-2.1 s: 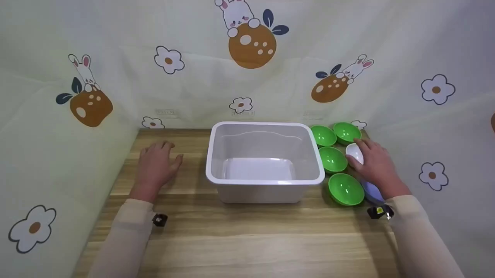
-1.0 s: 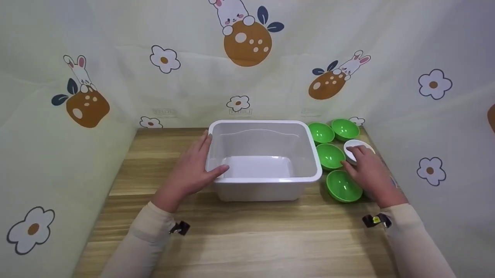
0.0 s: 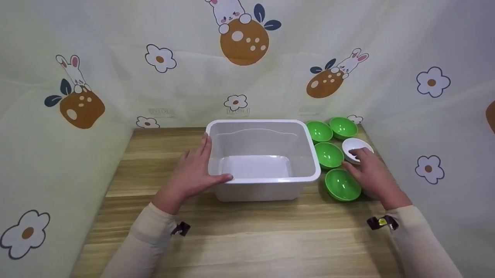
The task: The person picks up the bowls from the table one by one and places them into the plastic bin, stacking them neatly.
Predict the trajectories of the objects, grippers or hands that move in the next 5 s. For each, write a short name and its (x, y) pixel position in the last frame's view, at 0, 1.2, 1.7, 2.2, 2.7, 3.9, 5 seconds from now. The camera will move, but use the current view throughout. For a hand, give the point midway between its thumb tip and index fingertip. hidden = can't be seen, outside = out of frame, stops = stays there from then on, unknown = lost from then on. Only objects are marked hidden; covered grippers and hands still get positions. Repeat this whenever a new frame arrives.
blue bowl: (372, 183) (372, 183) (373, 180) (374, 180) (375, 174) (359, 151) (306, 135)
right hand: (343, 160) (371, 179) (371, 182) (371, 182) (373, 176) (357, 152) (301, 138)

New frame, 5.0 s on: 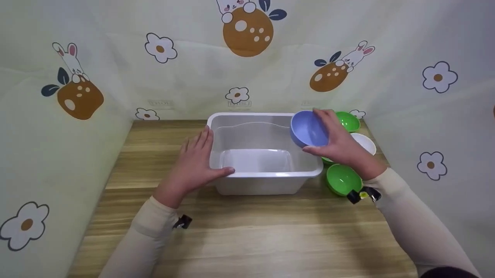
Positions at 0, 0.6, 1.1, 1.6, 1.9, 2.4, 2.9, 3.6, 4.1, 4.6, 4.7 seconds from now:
blue bowl: (309, 130) (290, 127) (282, 124) (272, 123) (265, 123) (255, 127) (245, 130) (237, 143) (234, 148) (233, 152) (233, 152)
right hand: (304, 132) (285, 130) (277, 127) (267, 126) (261, 126) (251, 130) (240, 133) (235, 145) (231, 151) stops

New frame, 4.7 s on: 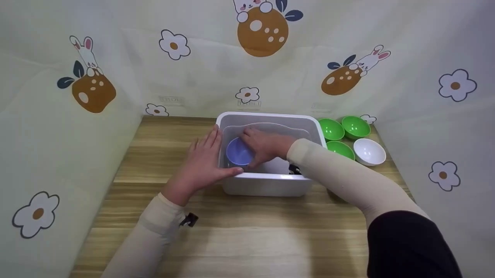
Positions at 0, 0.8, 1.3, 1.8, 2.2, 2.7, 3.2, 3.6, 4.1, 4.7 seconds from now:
right hand: (239, 154) (240, 156) (240, 157) (241, 158) (242, 158) (243, 156) (253, 147) (274, 133) (312, 137) (332, 153)

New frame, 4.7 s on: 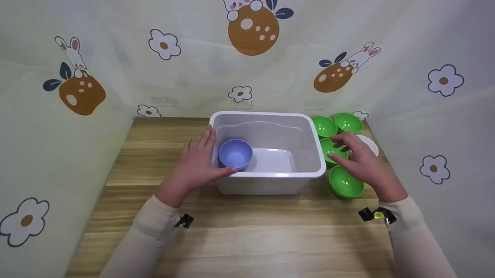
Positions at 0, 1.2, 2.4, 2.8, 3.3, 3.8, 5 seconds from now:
green bowl: (346, 181) (346, 181) (345, 181) (346, 181) (347, 178) (352, 166) (339, 142)
right hand: (326, 150) (346, 175) (342, 183) (341, 182) (341, 177) (347, 167) (335, 143)

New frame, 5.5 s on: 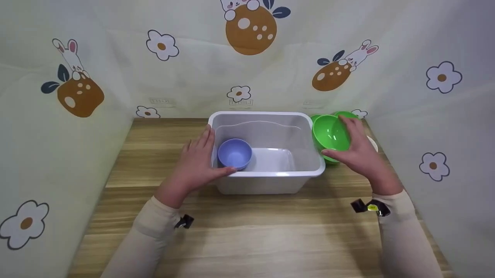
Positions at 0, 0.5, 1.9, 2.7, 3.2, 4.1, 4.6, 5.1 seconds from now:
green bowl: (331, 134) (317, 131) (275, 125) (265, 120) (257, 121) (246, 123) (241, 133) (240, 141)
right hand: (327, 136) (312, 132) (271, 127) (260, 123) (251, 123) (240, 125) (235, 136) (235, 143)

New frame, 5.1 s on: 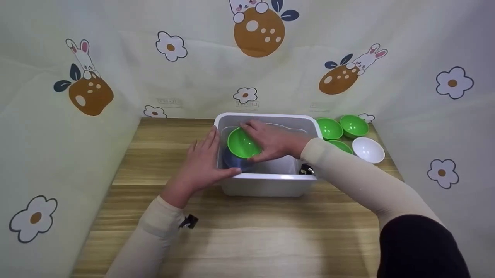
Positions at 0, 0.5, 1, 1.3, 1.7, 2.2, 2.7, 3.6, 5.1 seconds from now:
green bowl: (245, 143) (242, 148) (241, 149) (241, 150) (240, 152) stops
right hand: (240, 144) (238, 150) (237, 152) (237, 153) (236, 153) (234, 154) (235, 155) (236, 157) (298, 136)

